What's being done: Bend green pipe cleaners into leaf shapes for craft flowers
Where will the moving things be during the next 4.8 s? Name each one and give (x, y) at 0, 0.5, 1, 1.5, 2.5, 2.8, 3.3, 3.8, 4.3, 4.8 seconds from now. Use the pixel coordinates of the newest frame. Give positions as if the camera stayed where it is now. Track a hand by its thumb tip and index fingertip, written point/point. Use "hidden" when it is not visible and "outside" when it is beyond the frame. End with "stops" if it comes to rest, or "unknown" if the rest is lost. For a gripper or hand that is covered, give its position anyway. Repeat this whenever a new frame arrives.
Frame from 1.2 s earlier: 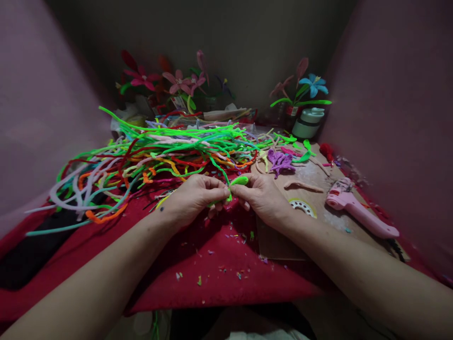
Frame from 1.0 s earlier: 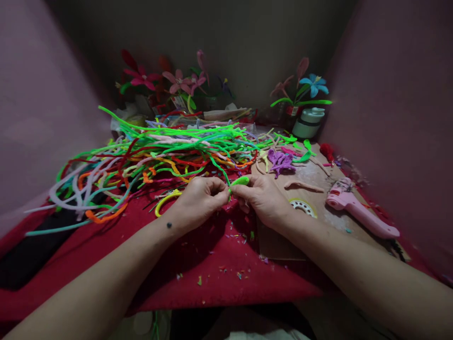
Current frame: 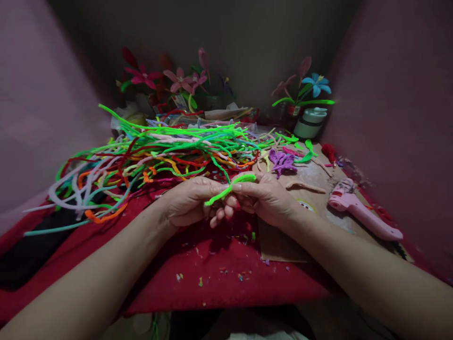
green pipe cleaner leaf: (233, 185) (237, 183) (239, 181) (240, 176) (228, 184) (227, 186) (221, 179) (223, 178) (234, 198) (234, 189)
left hand: (230, 188)/(233, 203) (231, 195)/(222, 208) (229, 195)/(225, 200) (232, 191)/(228, 206) (232, 185)/(225, 194) (235, 187)/(228, 196) (223, 176)/(217, 189) (230, 184)/(222, 196) (237, 203)/(223, 212) (240, 200)/(227, 210)
right hand: (234, 188)/(237, 194) (232, 190)/(239, 197) (236, 187)/(244, 194) (233, 181)/(239, 189) (223, 197)/(221, 209) (223, 199)/(222, 208) (221, 200)/(218, 207) (226, 187)/(223, 199) (233, 182)/(226, 182) (231, 182)/(231, 190)

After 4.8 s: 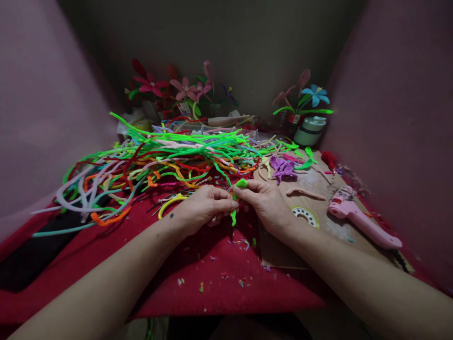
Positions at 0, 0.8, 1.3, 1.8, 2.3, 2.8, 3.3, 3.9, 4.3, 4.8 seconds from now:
green pipe cleaner leaf: (236, 195) (241, 187) (239, 189) (239, 188) (240, 187) (241, 187) (242, 184) (246, 181) (247, 181) (244, 178)
left hand: (242, 205)/(229, 215) (239, 200)/(238, 208) (236, 201)/(233, 207) (235, 202)/(233, 209) (232, 196)/(237, 203) (235, 195)/(235, 204) (238, 195)/(235, 208) (240, 199)/(236, 209) stops
right hand: (234, 188)/(234, 195) (235, 188)/(239, 193) (240, 182)/(239, 187) (239, 184)/(239, 189) (237, 188)/(238, 188) (237, 188)/(240, 190) stops

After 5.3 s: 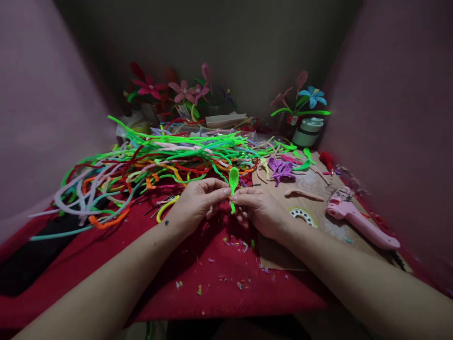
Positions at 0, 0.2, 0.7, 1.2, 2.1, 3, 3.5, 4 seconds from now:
green pipe cleaner leaf: (233, 186) (229, 188) (224, 183) (223, 180) (272, 149) (280, 150) (300, 135) hidden
left hand: (233, 190)/(229, 197) (233, 193)/(225, 202) (228, 187)/(220, 195) (227, 186)/(219, 194) (277, 164)/(274, 168) (278, 162)/(276, 166) (299, 144)/(297, 146) unknown
right hand: (230, 199)/(235, 205) (227, 204)/(232, 210) (223, 207)/(229, 217) (222, 205)/(230, 217) (208, 240)/(221, 245) (209, 239)/(218, 244) (215, 237)/(212, 240) (216, 236)/(217, 242)

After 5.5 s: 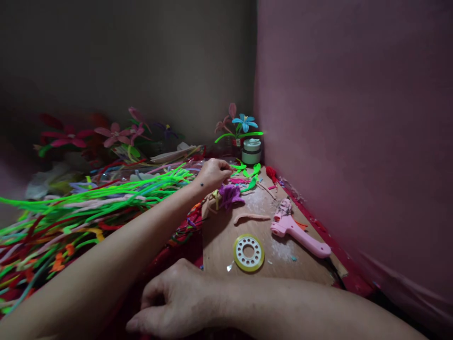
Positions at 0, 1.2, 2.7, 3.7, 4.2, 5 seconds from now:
pile of multicolored pipe cleaners: (88, 217) (94, 220) (124, 196) (121, 205) (101, 221) (110, 202)
left hand: (231, 175)/(233, 176) (134, 216)/(136, 183) (125, 181)/(134, 180) (126, 183)/(132, 168) (143, 217)/(147, 195) (128, 190)/(137, 184)
right hand: (125, 338)/(145, 333) (133, 332)/(153, 334) (133, 330)/(150, 334) (129, 335)/(148, 339) (133, 324)/(151, 329) (158, 215)/(159, 213)

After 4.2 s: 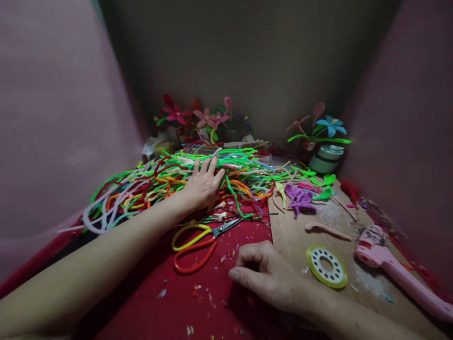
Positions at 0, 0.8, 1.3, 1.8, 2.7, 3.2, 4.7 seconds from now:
pile of multicolored pipe cleaners: (188, 182) (193, 169) (191, 175) (172, 180) (165, 191) stops
long green pipe cleaner: hidden hidden hidden (210, 158) (206, 171) (197, 179) (219, 196)
long green pipe cleaner: hidden hidden hidden (221, 156) (245, 156) (251, 165) (245, 196)
left hand: (219, 189)/(225, 172) (213, 164)/(216, 160) (217, 169)/(219, 163) (222, 181)/(229, 163) (212, 163)/(210, 173) (197, 171)/(193, 178) (222, 193)/(219, 203)
right hand: (231, 273)/(243, 284) (230, 192)/(228, 191) (229, 192)/(229, 195) (253, 191)/(253, 194) (253, 176)/(253, 179) (257, 178)/(254, 177) (246, 200)/(249, 201)

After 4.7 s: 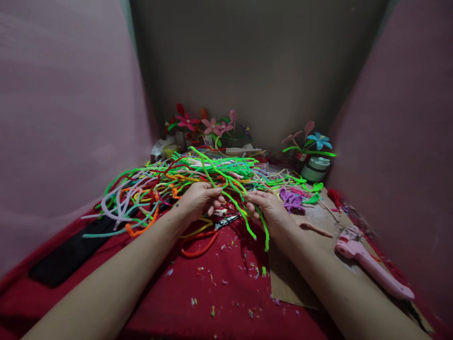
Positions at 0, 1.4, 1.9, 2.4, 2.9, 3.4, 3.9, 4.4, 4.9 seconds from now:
long green pipe cleaner: (222, 193) (218, 188) (205, 184) (200, 185) (203, 193) (209, 196) (212, 199) (214, 196) (211, 198)
long green pipe cleaner: (245, 193) (243, 186) (214, 188) (209, 185) (211, 194) (218, 198) (220, 202) (221, 203) (217, 200)
left hand: (225, 190)/(222, 199) (222, 189)/(221, 194) (216, 178)/(218, 185) (209, 179)/(210, 181) (213, 188)/(211, 186) (214, 194)/(213, 189) (218, 196)/(216, 191) (224, 189)/(224, 182) (217, 192)/(213, 180)
right hand: (246, 196)/(248, 197) (245, 194)/(247, 198) (217, 170)/(216, 158) (216, 206)/(208, 192) (224, 211)/(210, 199) (241, 195)/(231, 198) (235, 177)/(230, 169) (225, 203)/(218, 196) (231, 219)/(219, 205)

